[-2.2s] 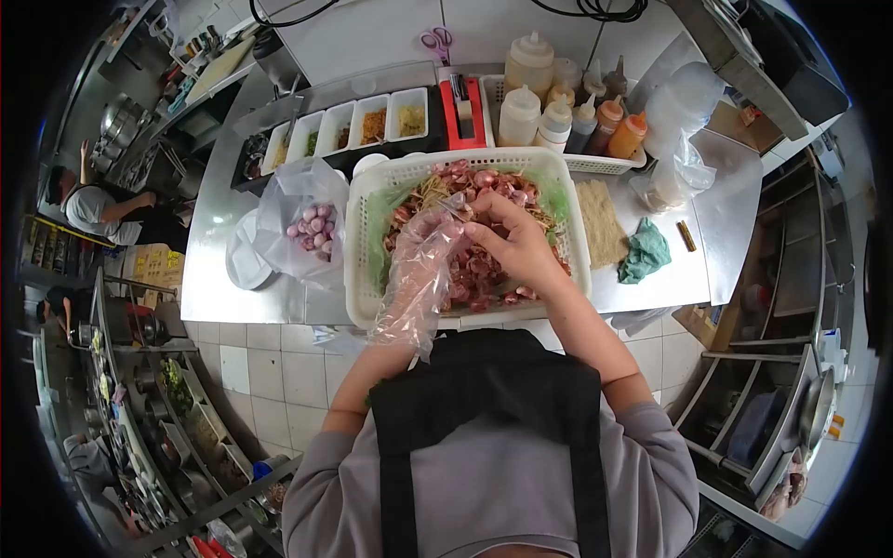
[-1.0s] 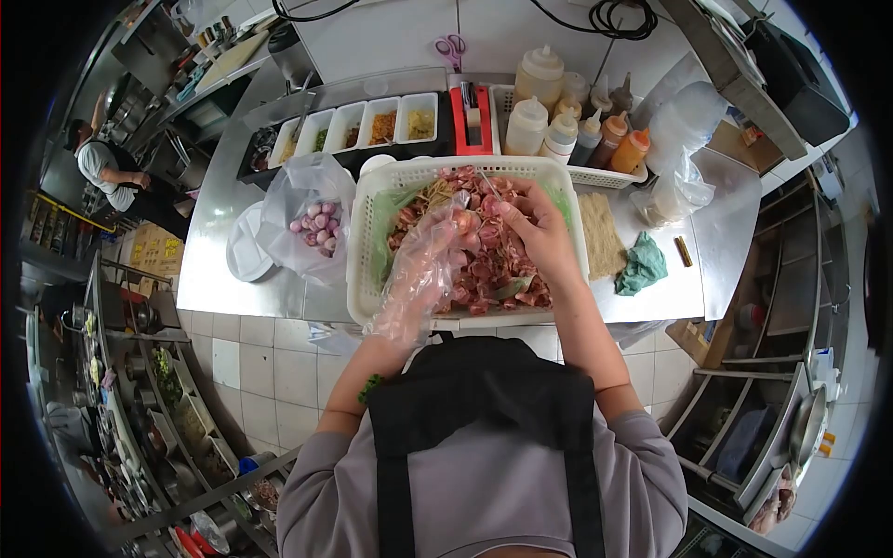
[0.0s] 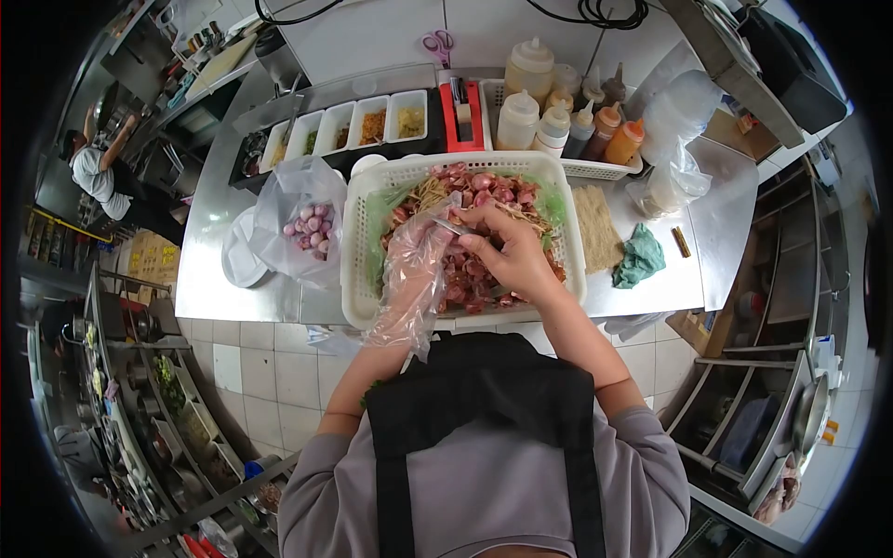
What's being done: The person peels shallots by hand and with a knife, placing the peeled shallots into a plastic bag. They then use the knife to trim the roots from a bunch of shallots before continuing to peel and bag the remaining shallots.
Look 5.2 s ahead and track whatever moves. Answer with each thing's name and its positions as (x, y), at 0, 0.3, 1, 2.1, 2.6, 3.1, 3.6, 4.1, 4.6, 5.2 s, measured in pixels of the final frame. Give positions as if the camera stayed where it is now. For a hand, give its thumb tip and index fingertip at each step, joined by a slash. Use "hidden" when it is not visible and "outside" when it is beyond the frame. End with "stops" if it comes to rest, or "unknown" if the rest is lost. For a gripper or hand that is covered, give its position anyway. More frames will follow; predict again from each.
small metal knife: (452, 227) (451, 224) (467, 211) (450, 221) (456, 217) (477, 205) (454, 223) (455, 228) (471, 218) (460, 233)
left hand: (447, 229)/(450, 209) (451, 228)/(453, 210) (455, 230)/(450, 215) (433, 227)/(429, 211) (441, 229)/(437, 215) (438, 232)/(439, 209) (436, 232)/(432, 211) (442, 234)/(441, 214) (445, 234)/(443, 212) (449, 239)/(450, 216)
right hand: (463, 241)/(460, 218) (461, 237)/(462, 219) (470, 227)/(472, 223) (464, 241)/(451, 211) (466, 228)/(455, 214) (489, 222)/(479, 191) (470, 244)/(455, 212) (470, 244)/(459, 223) (484, 233)/(475, 210) (479, 249)/(463, 228)

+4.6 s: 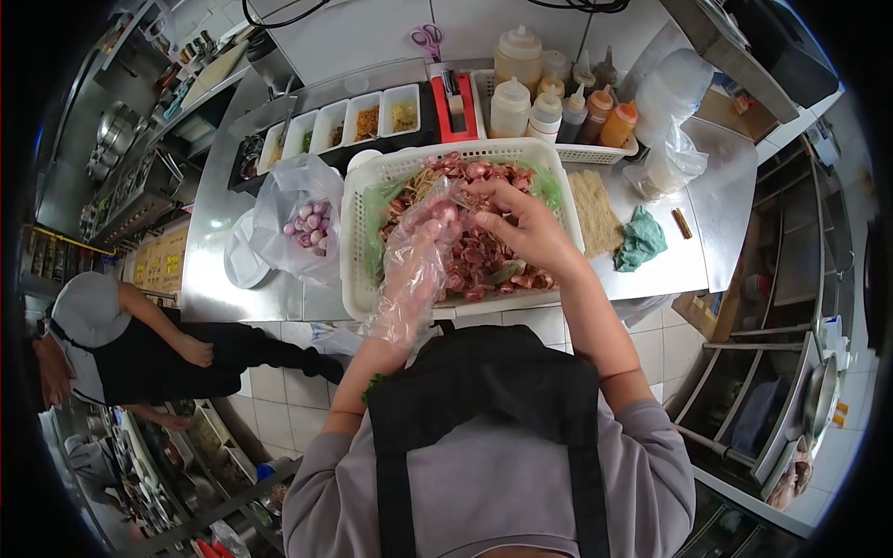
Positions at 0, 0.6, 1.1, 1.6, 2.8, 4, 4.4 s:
left hand: (439, 222)/(437, 200) (444, 226)/(444, 204) (456, 228)/(448, 199) (449, 225)/(439, 205) (449, 232)/(438, 203) (435, 216)/(427, 197) (436, 218)/(425, 199)
right hand: (477, 217)/(468, 195) (473, 234)/(456, 213) (481, 214)/(469, 195) (474, 232)/(460, 208) (473, 231)/(458, 208) (481, 213)/(468, 186) (464, 224)/(449, 199)

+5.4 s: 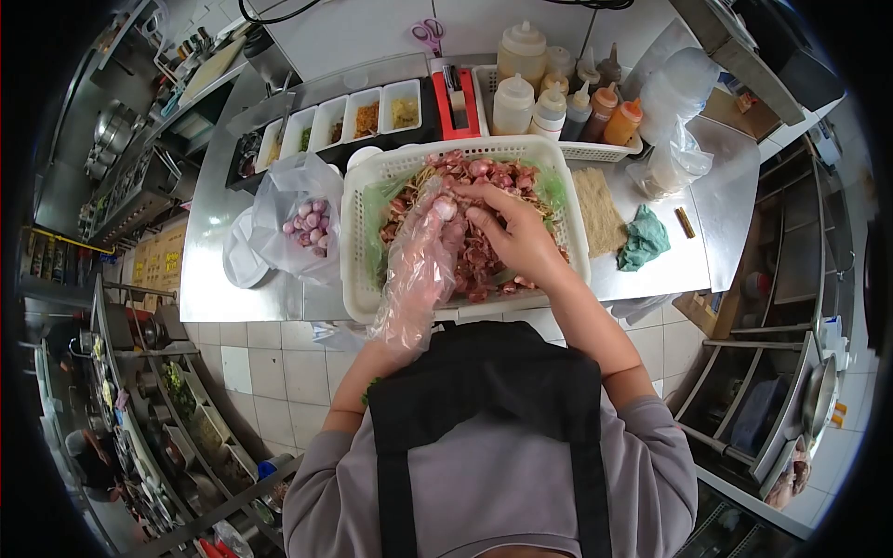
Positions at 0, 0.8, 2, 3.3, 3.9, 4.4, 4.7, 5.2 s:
left hand: (433, 212)/(435, 193) (430, 217)/(439, 195) (444, 222)/(443, 200) (441, 219)/(432, 194) (448, 231)/(441, 204) (446, 218)/(434, 188) (446, 231)/(430, 197) (445, 228)/(430, 199)

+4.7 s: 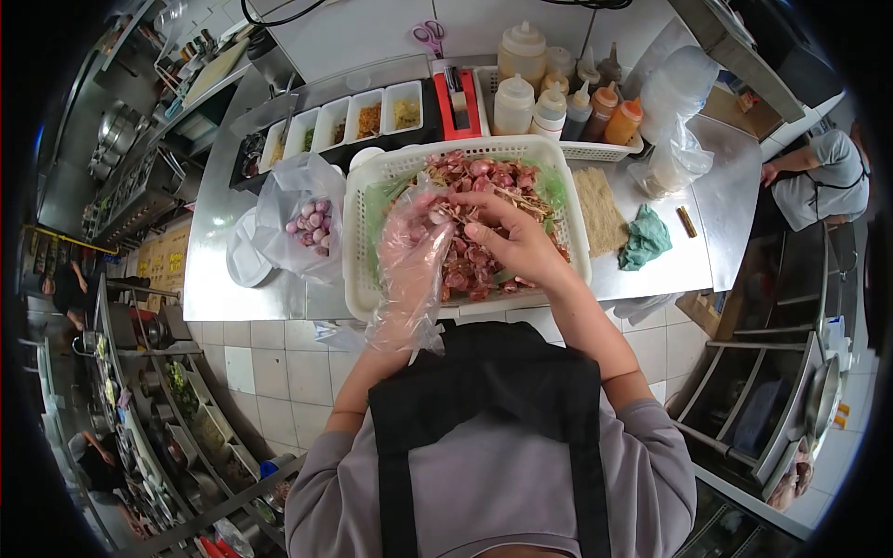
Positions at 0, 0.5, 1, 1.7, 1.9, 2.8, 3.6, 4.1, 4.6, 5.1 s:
small metal knife: (455, 211) (454, 213) (468, 199) (446, 213) (448, 212) (445, 221) (495, 176) (485, 198) (468, 205) (476, 204)
shallot bulb: (440, 215) (438, 214) (445, 215) (432, 209) (434, 212) (426, 217) (460, 192) (451, 202) stops
left hand: (446, 229)/(430, 196) (445, 226)/(430, 198) (442, 220)/(438, 198) (424, 212)/(421, 202) (431, 210)/(426, 199) (422, 223)/(426, 204) (458, 194)/(464, 177) (459, 202)/(455, 188) stops
right hand: (466, 230)/(455, 200) (468, 228)/(456, 205) (479, 215)/(466, 192) (464, 230)/(447, 203) (464, 227)/(449, 202) (452, 240)/(443, 217) (502, 193)/(494, 173) (488, 212)/(488, 206) (482, 223)/(466, 197) (488, 218)/(475, 196)

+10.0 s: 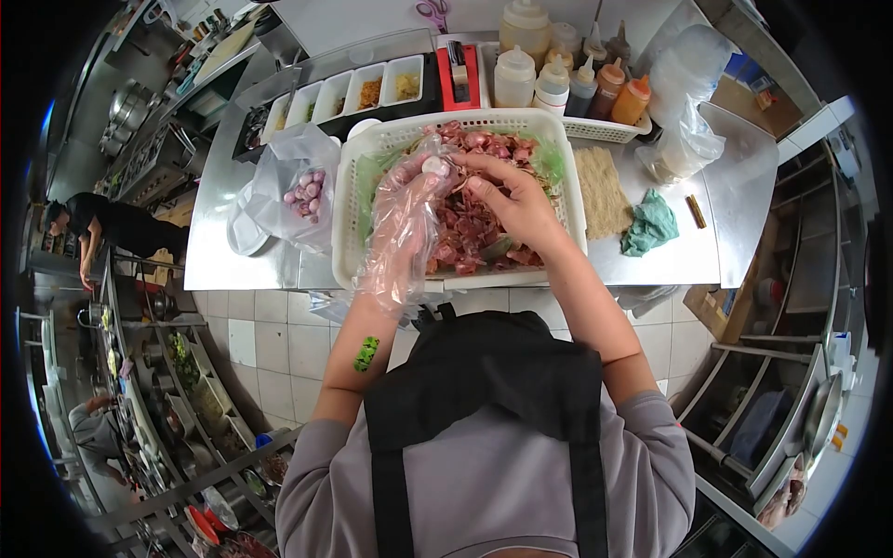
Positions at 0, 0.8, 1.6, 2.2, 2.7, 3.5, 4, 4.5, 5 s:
small metal knife: (458, 169) (456, 170) (483, 159) (487, 162) (491, 159) (449, 182) (423, 212) (515, 150) (442, 143)
shallot bulb: (435, 167) (437, 172) (269, 162) hidden hidden hidden hidden hidden hidden
left hand: (436, 172)/(431, 155) (438, 176)/(434, 160) (263, 154)/(266, 143) (291, 159)/(282, 164) (446, 237)/(446, 219) (394, 209)/(386, 208) (387, 167)/(391, 164) (428, 178)/(428, 167) (466, 205)/(460, 198)
right hand: (470, 183)/(457, 160) (470, 192)/(455, 161) (483, 175)/(492, 159) (495, 183)/(498, 172) (501, 178)/(505, 158) (466, 207)/(453, 172) (437, 235)/(425, 209) (520, 160)/(519, 146) (482, 134)/(486, 111)

